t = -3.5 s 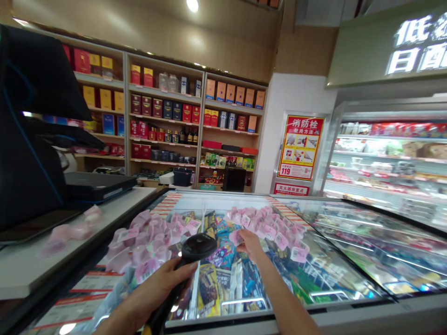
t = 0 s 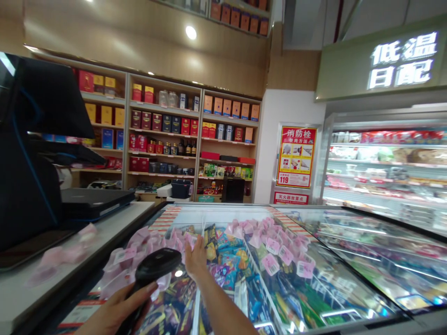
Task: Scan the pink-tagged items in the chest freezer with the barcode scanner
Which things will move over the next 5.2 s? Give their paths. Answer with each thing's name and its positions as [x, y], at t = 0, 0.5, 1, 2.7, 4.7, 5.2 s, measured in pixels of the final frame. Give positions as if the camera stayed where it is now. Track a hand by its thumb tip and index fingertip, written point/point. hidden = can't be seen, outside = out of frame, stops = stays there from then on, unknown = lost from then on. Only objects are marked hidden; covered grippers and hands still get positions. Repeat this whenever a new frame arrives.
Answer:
black and yellow barcode scanner: [148, 281] [167, 279] [185, 277] [150, 282] hidden hidden
small pink jelly cup: hidden [238, 232] [236, 234] [188, 239] hidden hidden
right hand: [187, 244]/[198, 236] [215, 229]/[220, 220] [237, 237]/[236, 233] [192, 242]/[192, 234] [227, 224]/[229, 217] [241, 240]/[243, 238]

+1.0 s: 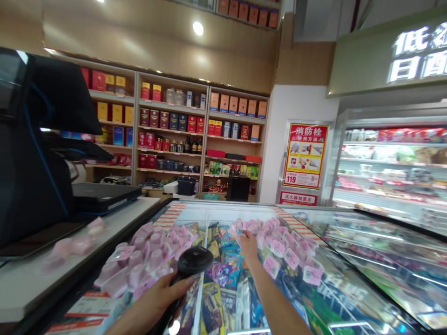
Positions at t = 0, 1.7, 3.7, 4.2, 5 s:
black and yellow barcode scanner: [184, 277] [149, 281] hidden hidden [165, 295]
small pink jelly cup: [240, 234] [190, 236] hidden hidden hidden
small pink jelly cup: hidden hidden hidden [241, 229] [234, 243]
left hand: [197, 273]/[188, 291] [161, 281]/[152, 302] unknown
right hand: [241, 237]/[240, 232] [194, 240]/[195, 232] [230, 222]/[232, 216] [244, 239]/[247, 238] [230, 242]/[233, 230]

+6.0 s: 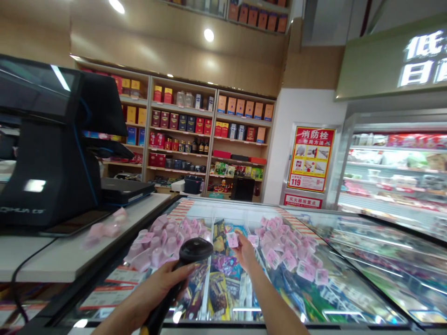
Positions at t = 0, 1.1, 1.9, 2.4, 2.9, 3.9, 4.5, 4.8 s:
black and yellow barcode scanner: [185, 265] [164, 259] [193, 264] [189, 266] [188, 264] [195, 271] [193, 266] [174, 259]
small pink jelly cup: [232, 240] [212, 233] [212, 233] [212, 233] [212, 233] hidden hidden hidden
small pink jelly cup: [253, 240] [253, 240] [236, 238] [232, 238] [224, 236] [214, 236] [214, 236] hidden
small pink jelly cup: hidden hidden hidden hidden hidden [231, 242] [227, 240] [215, 236]
left hand: [198, 263]/[190, 278] [175, 258]/[169, 272] [205, 261]/[199, 275] [201, 264]/[193, 278] [200, 263]/[195, 276] [209, 268]/[202, 283] [205, 266]/[195, 283] [186, 258]/[176, 274]
right hand: [239, 235]/[236, 233] [200, 234]/[205, 224] [242, 236]/[240, 237] [238, 235]/[236, 236] [224, 237]/[222, 230] [237, 243]/[236, 245] [235, 241]/[232, 243] [218, 240]/[215, 241]

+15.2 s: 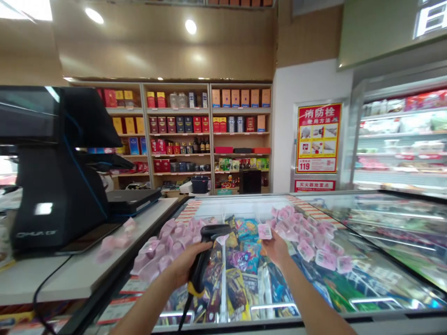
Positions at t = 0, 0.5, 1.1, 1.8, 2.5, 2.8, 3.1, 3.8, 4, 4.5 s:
black and yellow barcode scanner: [205, 251] [216, 257] [192, 248] [211, 259] [212, 259] [206, 261] [188, 250] [193, 257] [199, 260] [206, 261]
small pink jelly cup: [265, 232] [253, 228] [218, 239] hidden hidden hidden hidden hidden hidden hidden
small pink jelly cup: hidden hidden hidden [269, 225] [249, 230] [237, 232] [218, 237] [218, 237] hidden hidden
small pink jelly cup: hidden hidden hidden hidden [264, 228] [264, 228] [264, 228] [262, 228] [256, 230] [242, 235]
left hand: [212, 246]/[211, 253] [224, 247]/[225, 261] [202, 238]/[198, 248] [219, 249]/[216, 264] [221, 252]/[218, 263] [216, 252]/[213, 264] [197, 242]/[194, 253] [201, 249]/[198, 259] [208, 252]/[203, 262] [217, 252]/[212, 262]
right hand: [268, 229]/[266, 229] [258, 223]/[258, 221] [240, 227]/[240, 223] [277, 232]/[273, 232] [257, 226]/[254, 227] [247, 227]/[244, 229] [239, 229]/[240, 227] [261, 230]/[265, 223] [259, 236]/[257, 228] [247, 241]/[241, 232]

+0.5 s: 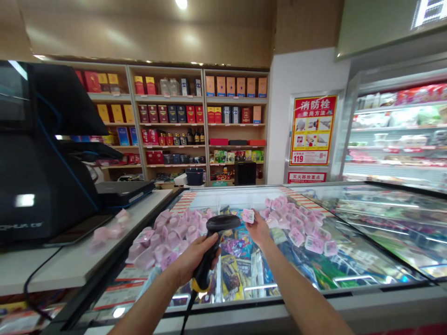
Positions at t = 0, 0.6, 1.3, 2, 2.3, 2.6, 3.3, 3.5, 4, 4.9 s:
black and yellow barcode scanner: [212, 244] [189, 236] [207, 245] [208, 246] [203, 247] [184, 238] [189, 245] [195, 247] [203, 248] [190, 245]
small pink jelly cup: [248, 216] [214, 227] hidden hidden hidden hidden hidden hidden hidden hidden
small pink jelly cup: hidden hidden [264, 213] [244, 217] [233, 220] [214, 225] [214, 225] hidden hidden hidden
small pink jelly cup: hidden hidden hidden [259, 216] [259, 216] [259, 216] [257, 216] [251, 218] [238, 223] [223, 219]
left hand: [220, 234]/[221, 247] [198, 226]/[194, 236] [215, 236]/[212, 250] [217, 239]/[214, 249] [212, 239]/[209, 250] [193, 230]/[191, 240] [197, 236]/[195, 246] [204, 239]/[200, 249] [213, 239]/[209, 248] [200, 235]/[197, 245]
right hand: [254, 212]/[253, 210] [236, 216]/[236, 212] [271, 219]/[267, 220] [252, 214]/[250, 215] [242, 216]/[239, 217] [234, 217]/[235, 216] [256, 218]/[260, 211] [254, 223]/[252, 216] [242, 229]/[237, 220] unknown

